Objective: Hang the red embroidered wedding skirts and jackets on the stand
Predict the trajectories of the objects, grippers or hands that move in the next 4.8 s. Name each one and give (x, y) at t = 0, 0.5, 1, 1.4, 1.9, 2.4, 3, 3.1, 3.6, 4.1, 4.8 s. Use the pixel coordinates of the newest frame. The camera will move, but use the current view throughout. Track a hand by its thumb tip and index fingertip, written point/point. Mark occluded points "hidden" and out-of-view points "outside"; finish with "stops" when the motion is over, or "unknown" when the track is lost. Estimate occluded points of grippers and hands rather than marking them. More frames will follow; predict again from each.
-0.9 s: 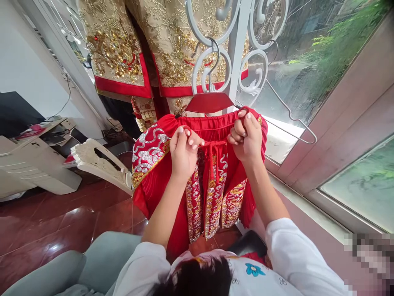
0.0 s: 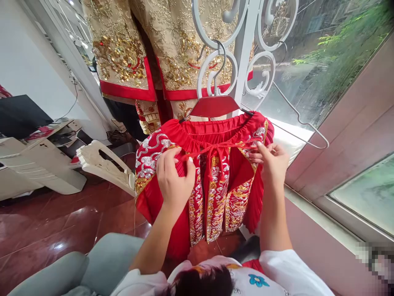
left hand: (188, 162)/(184, 156) (213, 168)/(210, 163) (199, 165)/(203, 158) (199, 166)/(201, 162) (208, 168)/(208, 169) (209, 166)/(207, 168) (208, 157)/(203, 153) (207, 159)/(204, 158) (197, 153)/(198, 154) (193, 153)/(196, 151) (207, 157)/(207, 158)
right hand: (257, 143)/(265, 153) (232, 166)/(234, 155) (206, 163)/(208, 166) (209, 163)/(210, 169) (211, 166)/(210, 172) (209, 155)/(208, 165) (228, 151)/(226, 152) (231, 151)/(228, 153) (235, 142)/(247, 158) (234, 142)/(247, 156) (232, 148)/(242, 163)

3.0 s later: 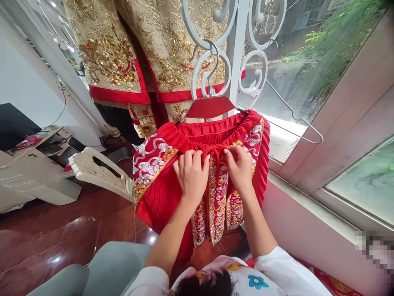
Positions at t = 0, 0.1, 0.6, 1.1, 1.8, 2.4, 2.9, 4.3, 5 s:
red pleated embroidered skirt: (204, 179) (204, 179) (205, 179) (207, 179) (208, 182) (211, 185) (212, 187) (209, 182) (208, 186)
left hand: (206, 157)/(201, 154) (205, 160)/(202, 159) (195, 155)/(195, 156) (191, 155)/(194, 152) (205, 158)/(205, 159) (209, 158)/(209, 154) (207, 155)/(213, 147) (216, 147)/(216, 147) (176, 132)/(177, 132)
right hand: (226, 150)/(224, 152) (229, 151)/(226, 152) (232, 141)/(245, 156) (232, 142)/(245, 155) (230, 148)/(240, 161) (230, 148)/(237, 161) (232, 143)/(246, 158) (225, 166)/(224, 172) (257, 124)/(250, 114)

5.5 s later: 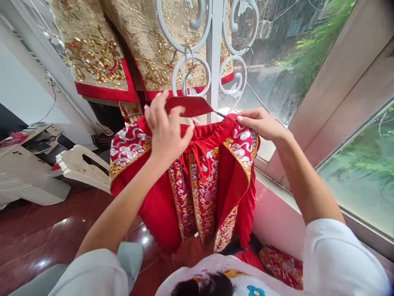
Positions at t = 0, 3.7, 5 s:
red pleated embroidered skirt: (188, 181) (176, 171) (163, 148)
red jacket with gold embroidery: (282, 266) (282, 266) (211, 210)
left hand: (194, 128)/(189, 111) (131, 162)/(118, 148) (146, 181)/(149, 178)
right hand: (236, 119)/(231, 125) (120, 168)/(77, 184) (216, 185)/(217, 137)

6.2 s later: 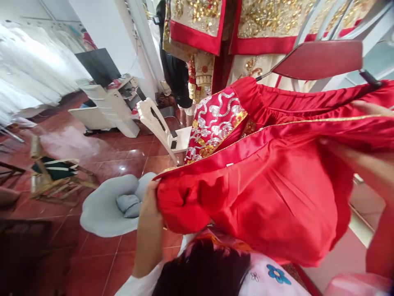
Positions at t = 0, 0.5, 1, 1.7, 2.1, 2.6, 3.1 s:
red jacket with gold embroidery: (259, 193) (137, 229) (111, 140) (219, 107) (221, 148) (222, 133) (216, 153)

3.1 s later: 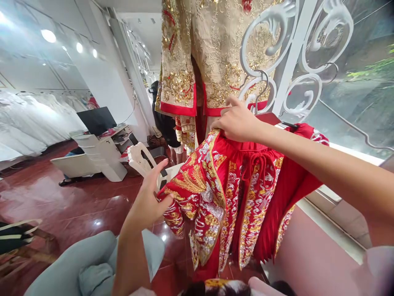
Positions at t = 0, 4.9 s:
red jacket with gold embroidery: (197, 193) (202, 176)
right hand: (220, 126)/(219, 130) (351, 137)/(356, 131)

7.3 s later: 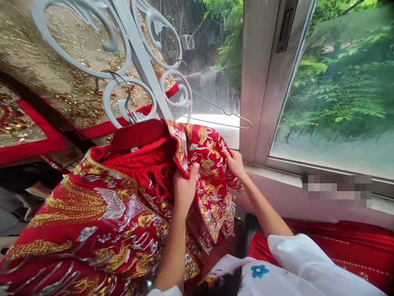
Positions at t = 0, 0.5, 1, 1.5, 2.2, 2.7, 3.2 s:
red jacket with gold embroidery: (145, 210) (162, 208) (165, 219) (163, 216) (171, 206) (172, 199) (178, 188)
left hand: (192, 167)/(186, 158) (172, 188)/(175, 179) (75, 170)/(76, 157) (54, 157)/(91, 159) (101, 199)/(82, 194) (76, 232)/(93, 212) (122, 244)/(97, 231)

